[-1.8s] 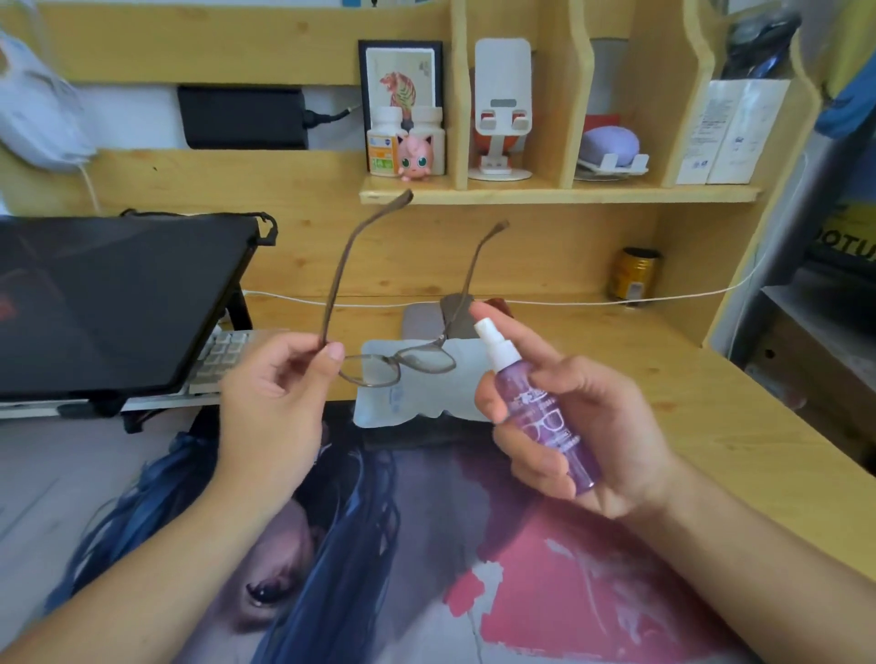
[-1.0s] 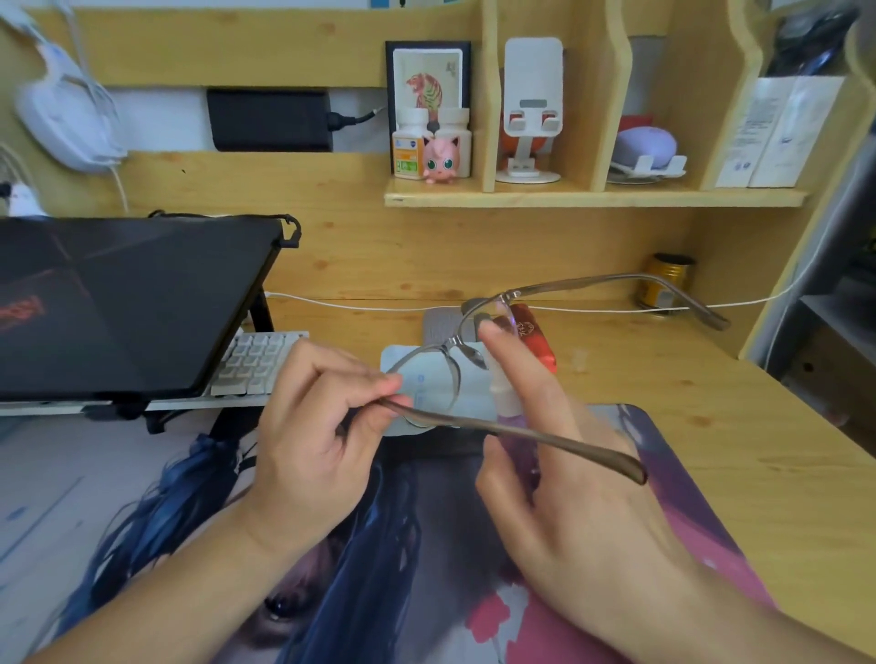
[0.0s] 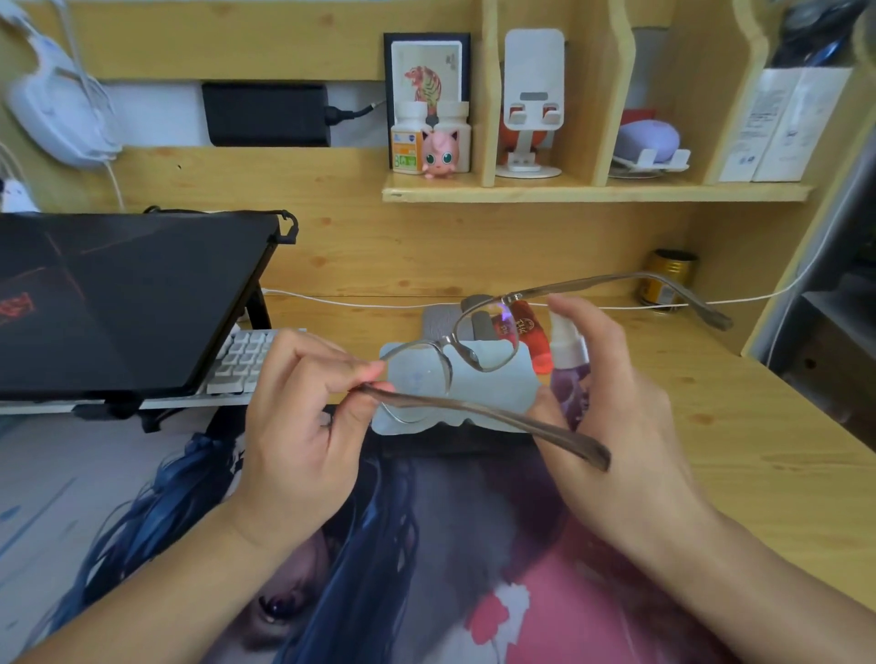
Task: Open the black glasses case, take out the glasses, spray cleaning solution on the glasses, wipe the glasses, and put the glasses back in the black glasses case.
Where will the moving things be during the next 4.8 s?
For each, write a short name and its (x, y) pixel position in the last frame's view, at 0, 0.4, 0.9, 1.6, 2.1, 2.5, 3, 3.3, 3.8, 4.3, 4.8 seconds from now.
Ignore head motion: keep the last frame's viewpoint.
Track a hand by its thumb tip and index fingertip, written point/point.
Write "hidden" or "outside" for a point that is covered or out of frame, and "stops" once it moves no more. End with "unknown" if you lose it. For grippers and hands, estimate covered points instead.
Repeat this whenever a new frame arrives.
brown-framed glasses: (446, 340) (445, 340) (443, 362) (454, 360) (435, 345) (439, 348) (477, 382) (481, 390) (467, 405) (418, 377) (452, 470)
purple spray bottle: (571, 383) (566, 388) (567, 385) (490, 434) (548, 395) (577, 371) (695, 352) stops
left hand: (366, 369)/(371, 356) (368, 370)/(373, 355) (372, 340)/(361, 378) (375, 355)/(385, 359) (355, 350)/(365, 349) (360, 351)/(367, 352) (393, 377)/(391, 389) (395, 381)/(391, 400) (409, 375)/(395, 374) (331, 333)/(348, 341) (395, 379)/(404, 381)
right hand: (530, 400)/(546, 301) (527, 401)/(525, 319) (533, 399)/(543, 292) (485, 439)/(461, 347) (524, 400)/(521, 320) (542, 374)/(580, 270) (678, 338)/(686, 325) (723, 307)/(756, 285) (543, 365)/(549, 397) (574, 353)/(566, 373) (513, 353)/(527, 363)

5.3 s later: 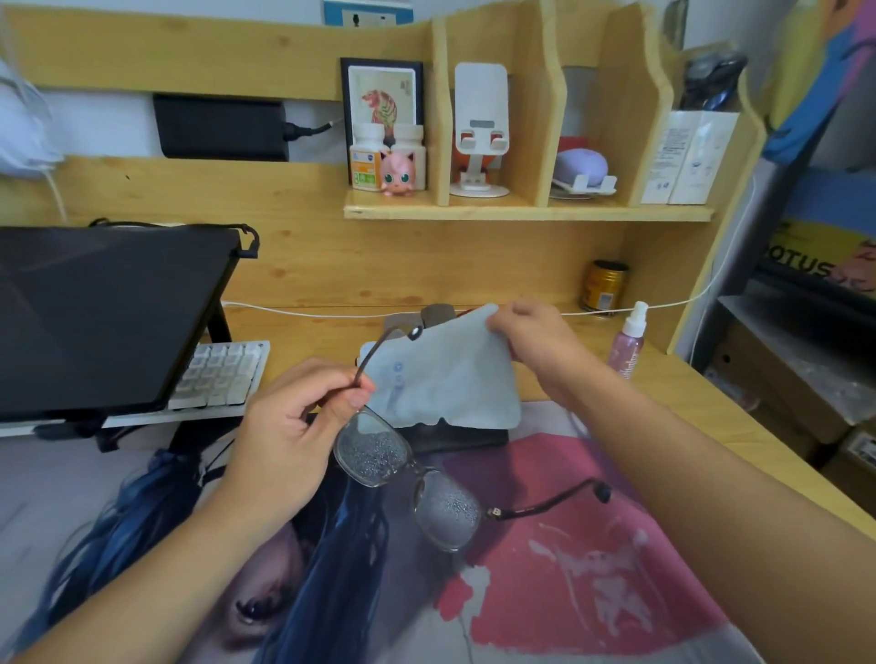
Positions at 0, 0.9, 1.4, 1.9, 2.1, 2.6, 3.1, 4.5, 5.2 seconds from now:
brown-framed glasses: (416, 470) (468, 528) (474, 548) (475, 559) (473, 556) (479, 553) (473, 550) (475, 536) (473, 531)
light blue cleaning cloth: (445, 374) (430, 483) (428, 492) (437, 517) (435, 513) (437, 510) (438, 512) (421, 512) (416, 518)
left hand: (360, 388)/(373, 386) (415, 418)/(427, 412) (422, 424)/(438, 417) (438, 437)/(450, 436) (441, 436)/(450, 435) (435, 424)/(453, 419) (435, 426)/(453, 423) (442, 417)/(449, 423) (432, 412)/(448, 419)
right hand: (490, 321)/(490, 328) (452, 437)/(458, 454) (432, 462)/(443, 425) (415, 485)/(427, 500) (413, 501)/(433, 504) (411, 466)/(465, 497) (421, 458)/(471, 499) (410, 459)/(443, 501) (416, 485)/(400, 469)

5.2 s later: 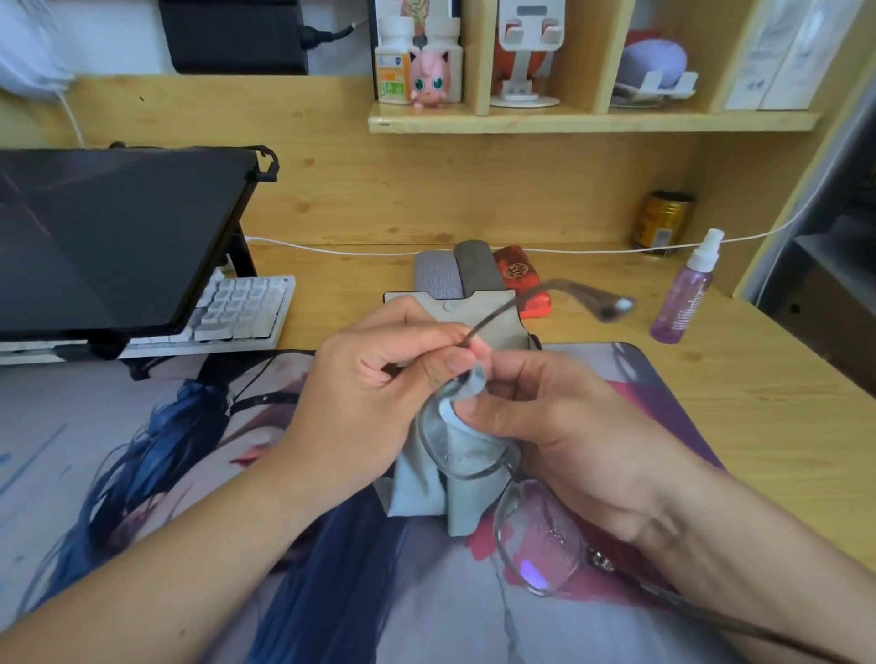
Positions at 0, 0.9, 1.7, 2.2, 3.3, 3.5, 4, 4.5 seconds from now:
brown-framed glasses: (513, 472) (517, 492) (541, 481) (476, 396) (490, 367) (490, 368) (499, 374) (461, 366)
light blue cleaning cloth: (449, 455) (463, 470) (468, 458) (577, 301) (482, 398) (478, 436) (452, 415) (499, 394)
left hand: (469, 341)/(487, 348) (475, 354)/(499, 361) (500, 351)/(512, 352) (398, 293)/(414, 284) (429, 318)/(436, 317) (416, 308)/(423, 309) (441, 324)/(448, 341) (413, 313)/(420, 342)
right hand: (449, 421)/(431, 404) (449, 442)/(429, 434) (458, 413)/(444, 400) (610, 257)/(584, 273) (477, 325)/(495, 309) (471, 337)/(461, 337) (450, 350)/(471, 380) (497, 355)/(475, 360)

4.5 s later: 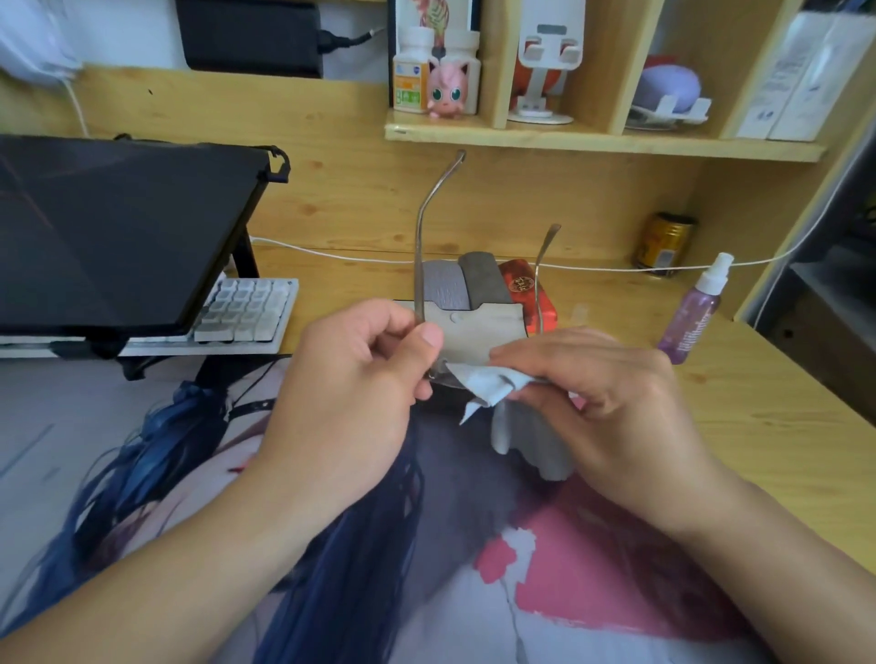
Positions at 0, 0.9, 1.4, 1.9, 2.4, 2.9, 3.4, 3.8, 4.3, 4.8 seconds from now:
brown-framed glasses: (479, 381) (491, 390) (500, 377) (497, 505) (529, 499) (522, 517) (429, 358) (433, 348) (499, 320) (500, 342)
light blue cleaning cloth: (517, 411) (500, 421) (586, 361) (630, 298) (493, 425) (594, 316) (592, 345) (553, 387) (538, 375) (535, 390)
left hand: (431, 324)/(437, 354) (457, 341)/(454, 376) (420, 324)/(433, 349) (479, 368)/(474, 354) (494, 381)/(455, 394) (475, 425)/(500, 414) (369, 319)/(384, 306) (371, 330)/(387, 314) (460, 337)/(474, 320) (481, 360)/(488, 361)
right hand: (516, 370)/(493, 374) (488, 403)/(496, 386) (633, 298)/(605, 343) (641, 295)/(587, 298) (472, 395)/(462, 391) (611, 279)/(585, 277) (607, 309)/(569, 321) (551, 368)/(532, 363) (537, 342)/(516, 320) (511, 354)/(494, 348)

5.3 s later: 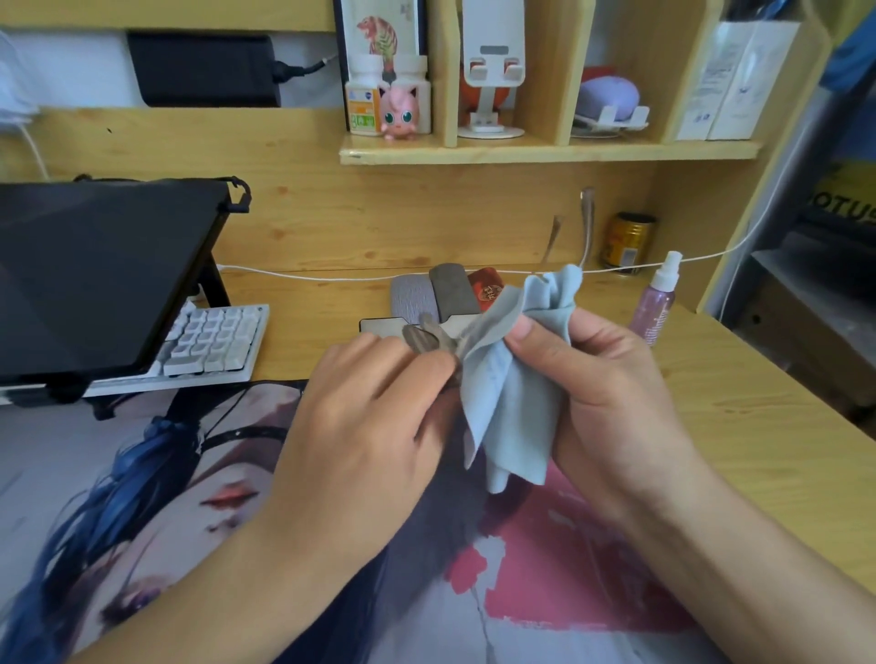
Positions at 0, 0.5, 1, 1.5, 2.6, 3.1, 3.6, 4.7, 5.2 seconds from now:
brown-framed glasses: (454, 348) (402, 361) (398, 499) (424, 503) (437, 540) (464, 516) (402, 510) (473, 506) (387, 478)
light blue cleaning cloth: (513, 376) (693, 296) (529, 385) (438, 438) (462, 493) (454, 469) (459, 479) (464, 457) (544, 373)
left hand: (442, 367)/(430, 379) (327, 299)/(345, 292) (409, 373)/(431, 372) (425, 382)/(434, 379) (449, 403)/(451, 386) (442, 393)/(441, 407) (415, 370)/(419, 383) (428, 369)/(425, 396) (356, 344)/(368, 359)
right hand: (511, 332)/(490, 339) (693, 247)/(690, 243) (527, 346)/(520, 328) (473, 367)/(438, 388) (438, 526)/(405, 481) (430, 431)/(411, 429) (439, 482)/(396, 459) (438, 407)/(419, 421) (535, 329)/(522, 345)

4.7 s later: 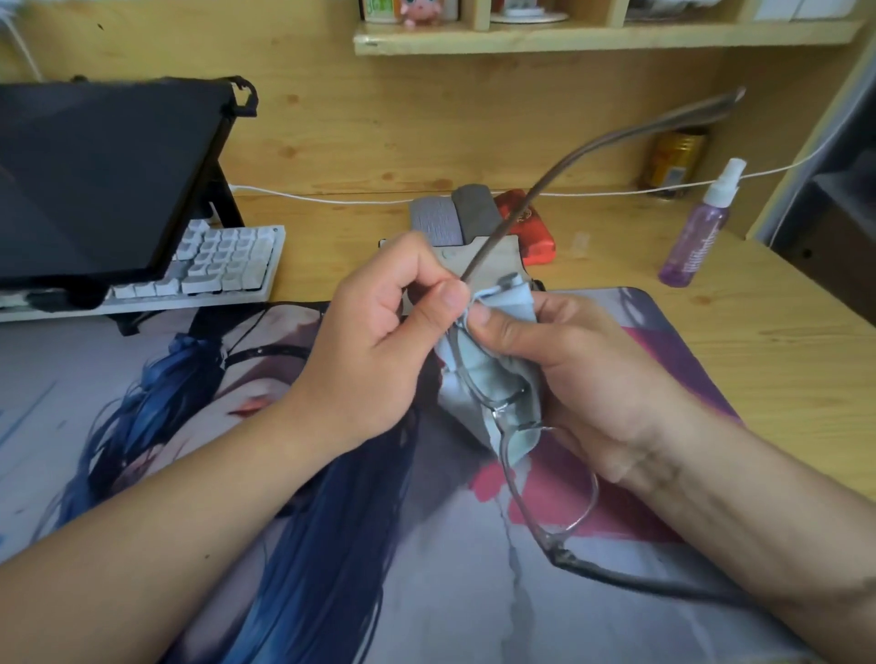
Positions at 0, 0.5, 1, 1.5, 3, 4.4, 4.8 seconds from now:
brown-framed glasses: (501, 418) (412, 389) (448, 425) (442, 403) (525, 421) (395, 352) (411, 357)
light blue cleaning cloth: (493, 370) (580, 289) (526, 278) (499, 320) (507, 335) (564, 289) (574, 339)
left hand: (456, 277)/(452, 305) (378, 248)/(390, 267) (434, 275)/(437, 299) (417, 262)/(416, 288) (467, 294)/(459, 325) (323, 228)/(349, 236) (343, 225)/(365, 230)
right hand: (466, 318)/(446, 333) (573, 240)/(558, 259) (534, 274)/(540, 269) (497, 333)/(482, 314) (466, 341)/(467, 282) (562, 256)/(573, 250) (583, 224)/(597, 268)

